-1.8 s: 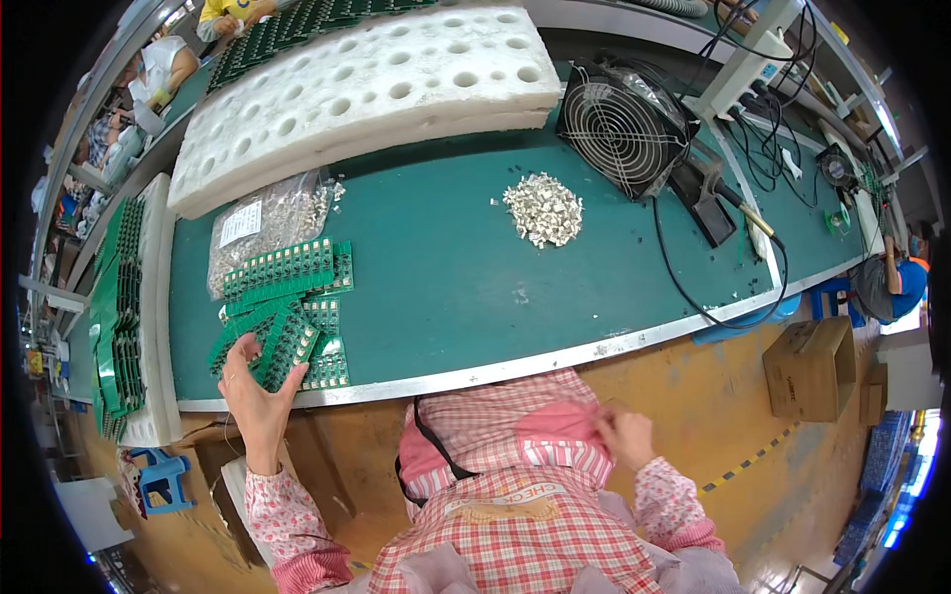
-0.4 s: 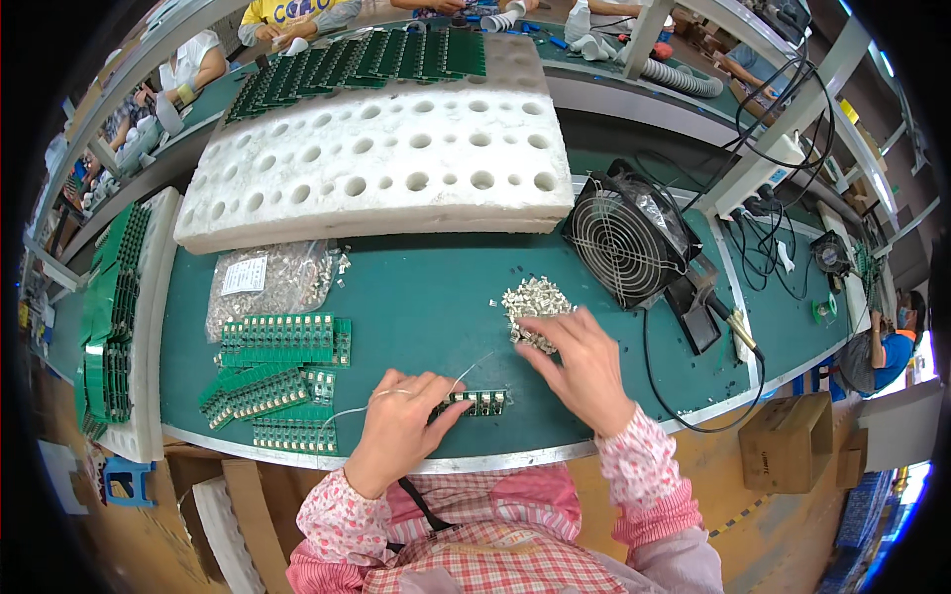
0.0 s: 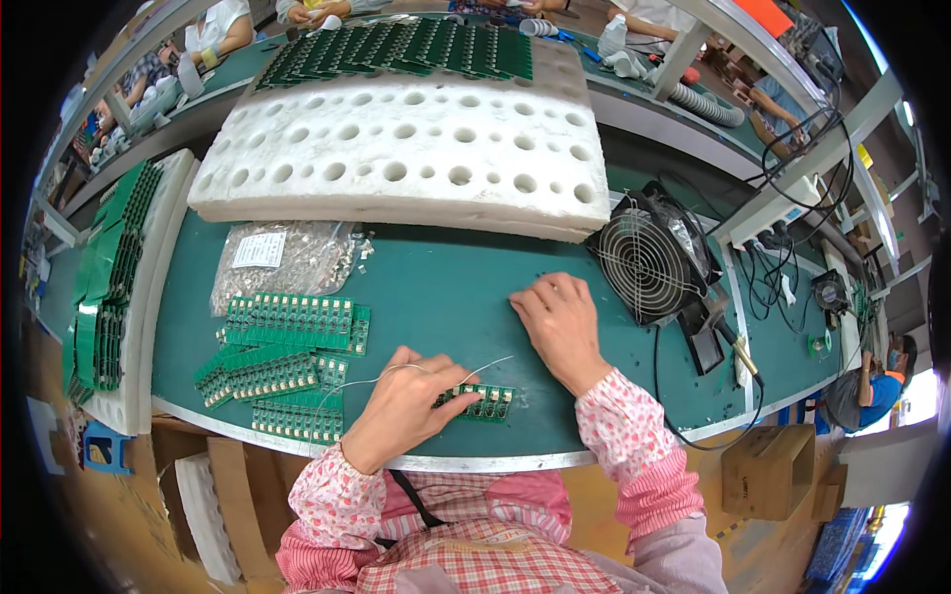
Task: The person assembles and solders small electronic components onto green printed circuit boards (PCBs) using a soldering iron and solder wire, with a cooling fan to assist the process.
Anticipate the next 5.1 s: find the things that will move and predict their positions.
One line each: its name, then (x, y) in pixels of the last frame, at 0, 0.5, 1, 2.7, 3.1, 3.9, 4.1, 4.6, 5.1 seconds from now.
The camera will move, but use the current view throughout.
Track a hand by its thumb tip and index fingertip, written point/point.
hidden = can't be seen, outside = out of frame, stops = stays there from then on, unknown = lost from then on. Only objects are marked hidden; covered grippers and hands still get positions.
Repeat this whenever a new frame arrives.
green circuit board panel: (467, 399) (458, 372) (460, 405) (449, 412) (460, 382) (458, 387) (460, 389) (473, 401) (473, 403)
thin solder wire: (404, 367) (326, 377) (386, 359) (376, 395) (382, 387) (378, 388) (380, 389) (397, 391) (398, 390)
small metal connector: hidden hidden hidden hidden hidden hidden (522, 370) (500, 359) (493, 357)
left hand: (473, 400)/(471, 385) (395, 347)/(413, 342) (480, 374)/(477, 363) (471, 403)/(468, 378) (468, 363)/(471, 354) (475, 380)/(468, 363) (477, 382)/(472, 369) (490, 389)/(482, 364) (493, 394)/(481, 361)
right hand: (523, 312)/(521, 301) (509, 399)/(506, 395) (523, 380)/(519, 377) (541, 325)/(523, 319) (546, 356)/(547, 346) (528, 383)/(532, 371) (529, 380)/(534, 369) (509, 362)/(502, 361) (500, 358)/(499, 360)

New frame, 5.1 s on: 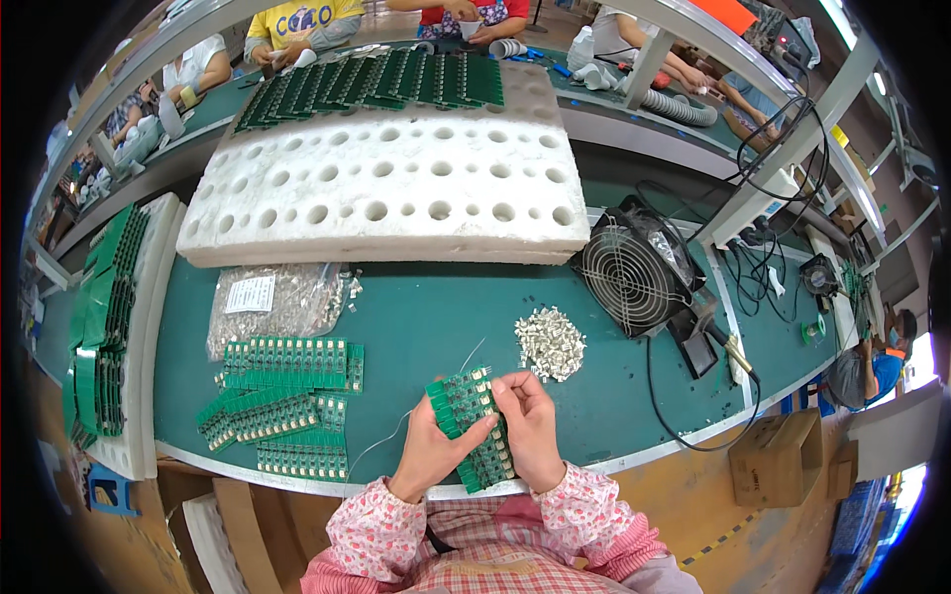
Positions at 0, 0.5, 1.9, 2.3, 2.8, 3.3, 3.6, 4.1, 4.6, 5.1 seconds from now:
green circuit board panel: (473, 431) (469, 439) (452, 417) (455, 416) (468, 414) (468, 422) stops
left hand: (492, 421)/(477, 389) (494, 436)/(479, 407) (471, 409)/(468, 401) (473, 408)/(470, 400) (487, 403)/(482, 392) (489, 407)/(482, 391) (488, 416)/(477, 390) stops
right hand: (495, 385)/(495, 387) (496, 400)/(497, 400) (531, 372)/(534, 360) (539, 366)/(543, 358) (522, 410)/(523, 400) (501, 394)/(497, 394) (498, 396)/(498, 397) (537, 401)/(548, 391) (551, 397)/(559, 391) (534, 420)/(541, 412)

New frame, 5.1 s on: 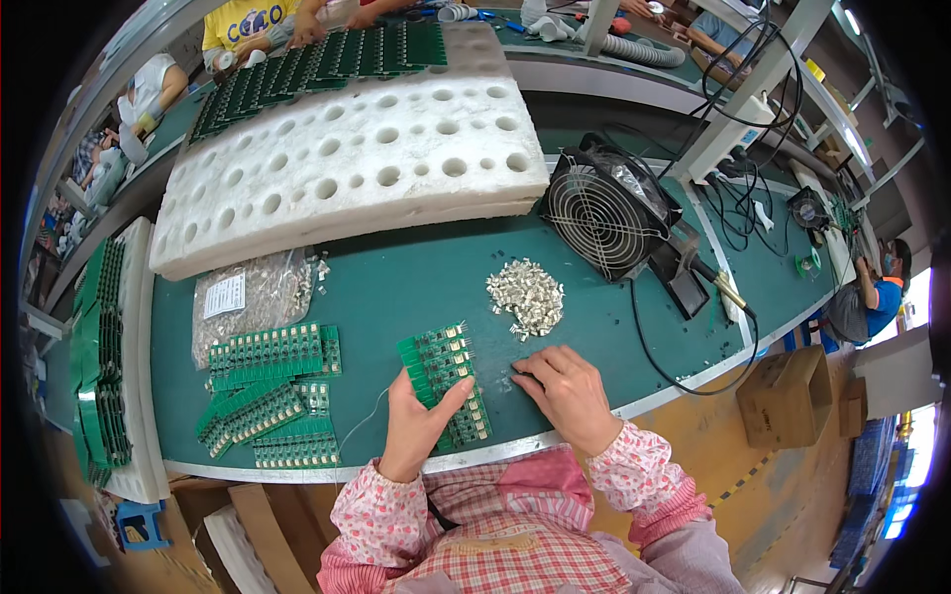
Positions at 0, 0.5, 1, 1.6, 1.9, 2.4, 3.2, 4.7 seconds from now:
green circuit board panel: (444, 388) (446, 389) (447, 391) (448, 393) (449, 395) (443, 397) (433, 364) (436, 368)
small metal connector: (511, 368) (494, 365) (476, 373) (475, 370) (475, 372) hidden hidden hidden
right hand: (520, 379)/(526, 369) (504, 370)/(505, 366) (483, 369)/(480, 368) (481, 370)/(481, 370) (482, 374)/(487, 372) (478, 376)/(484, 373) (523, 348)/(526, 332) (481, 375)/(482, 364)

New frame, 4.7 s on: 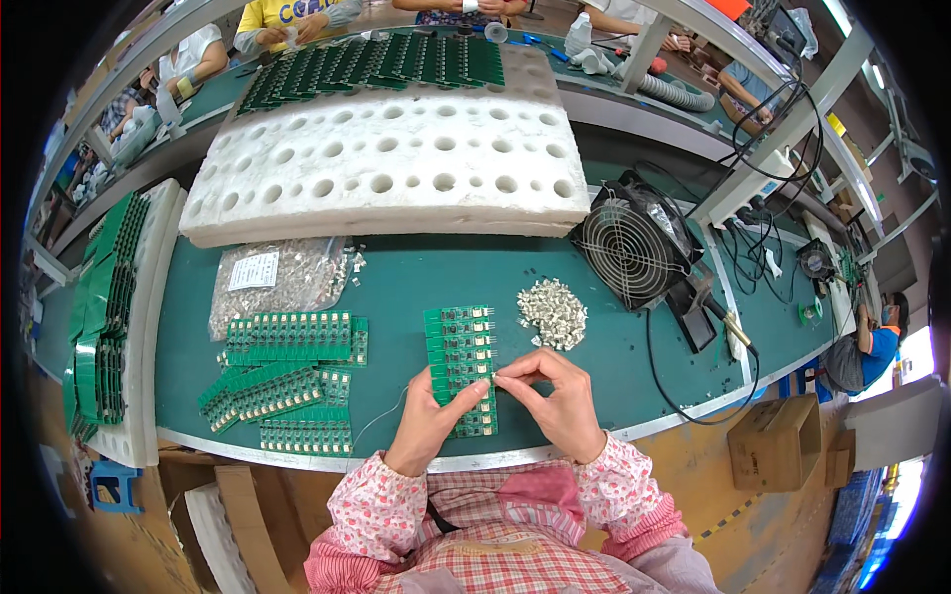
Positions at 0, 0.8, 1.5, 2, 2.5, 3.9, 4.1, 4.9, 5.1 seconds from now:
green circuit board panel: (462, 371) (464, 376) (446, 372) (453, 370) (456, 370) (458, 371) (445, 362) stops
small metal connector: hidden hidden (534, 341) (533, 341) (502, 378) (486, 378) hidden hidden hidden
left hand: (483, 385)/(480, 371) (489, 390)/(480, 373) (474, 384)/(468, 366) (473, 381)/(466, 366) (476, 382)/(472, 366) (484, 391)/(473, 366) (471, 379)/(458, 356) stops
right hand: (506, 382)/(508, 372) (503, 369)/(499, 374) (537, 356)/(543, 348) (542, 352)/(547, 349) (512, 375)/(511, 373) (500, 377)/(505, 372) (537, 361)/(544, 345) (494, 384)/(489, 383) (492, 383)/(490, 384)

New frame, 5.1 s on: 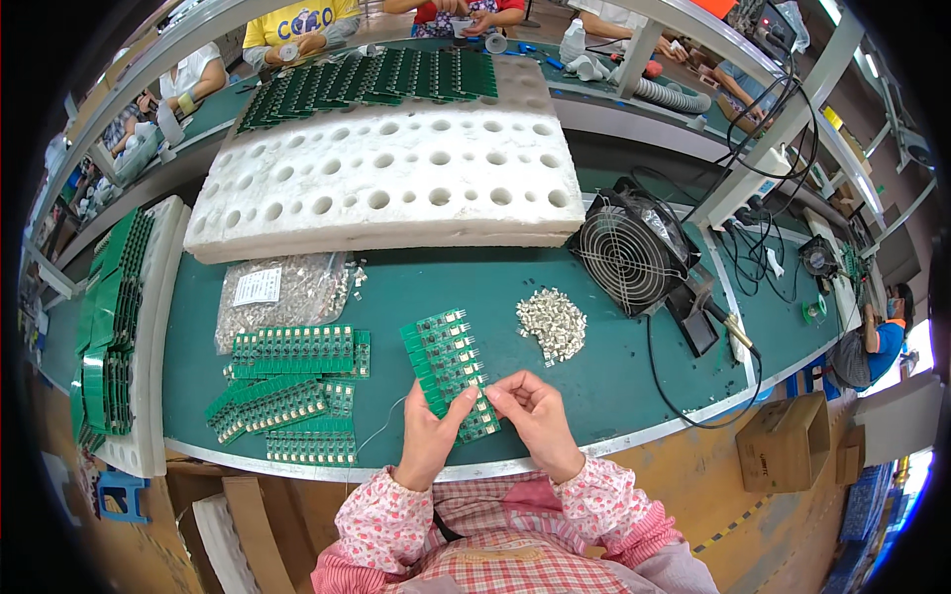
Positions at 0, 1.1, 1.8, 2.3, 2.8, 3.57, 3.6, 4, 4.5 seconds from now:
small metal connector: hidden hidden (544, 378) (497, 395) (496, 398) hidden hidden hidden hidden
left hand: (472, 391)/(460, 371) (478, 397)/(463, 368) (486, 402)/(477, 377) (487, 401)/(476, 378) (486, 405)/(473, 381) stops
right hand: (492, 392)/(491, 394) (551, 370)/(559, 364) (555, 384)/(559, 379) (505, 396)/(501, 394) (504, 398)/(503, 397) (507, 400)/(514, 394) (512, 398)/(521, 389) (545, 366)/(552, 356) (526, 361)/(532, 350)

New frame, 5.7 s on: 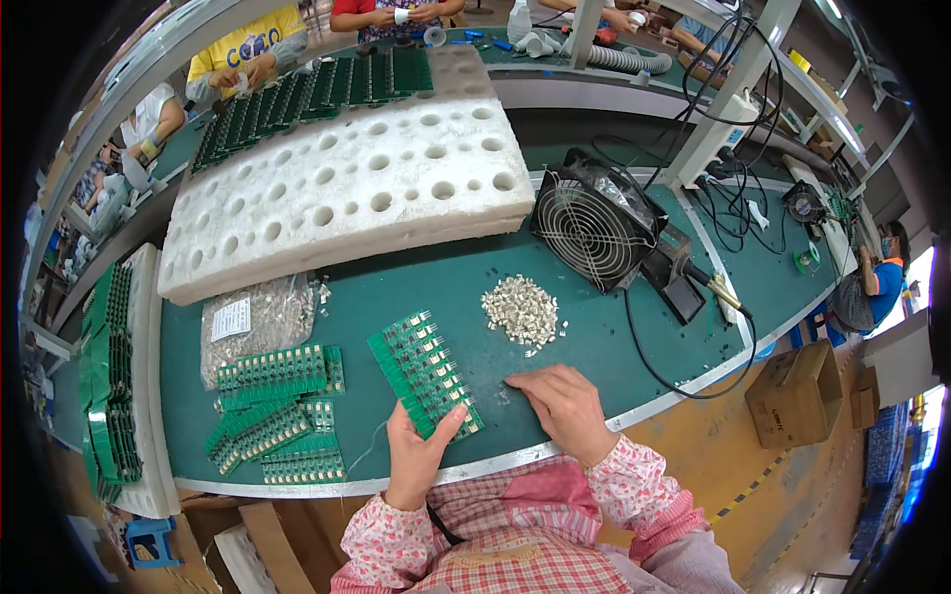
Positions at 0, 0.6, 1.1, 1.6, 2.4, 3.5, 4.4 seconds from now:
green circuit board panel: (425, 377) (422, 377) (424, 377) (426, 379) (423, 375) (416, 376) (397, 378)
small metal connector: hidden (507, 391) (475, 413) (474, 412) hidden hidden hidden
small metal connector: hidden hidden hidden hidden hidden (478, 410) (459, 404)
left hand: (460, 407)/(444, 387) (458, 409)/(441, 384) (458, 409)/(443, 389) (460, 409)/(444, 390) (464, 412)/(441, 383) (458, 410)/(435, 387) (440, 407)/(417, 382)
right hand: (527, 393)/(519, 379) (518, 396)/(521, 388) (484, 412)/(484, 412) (479, 415)/(484, 413) (537, 360)/(538, 352) (486, 412)/(486, 410) (468, 407)/(475, 404)

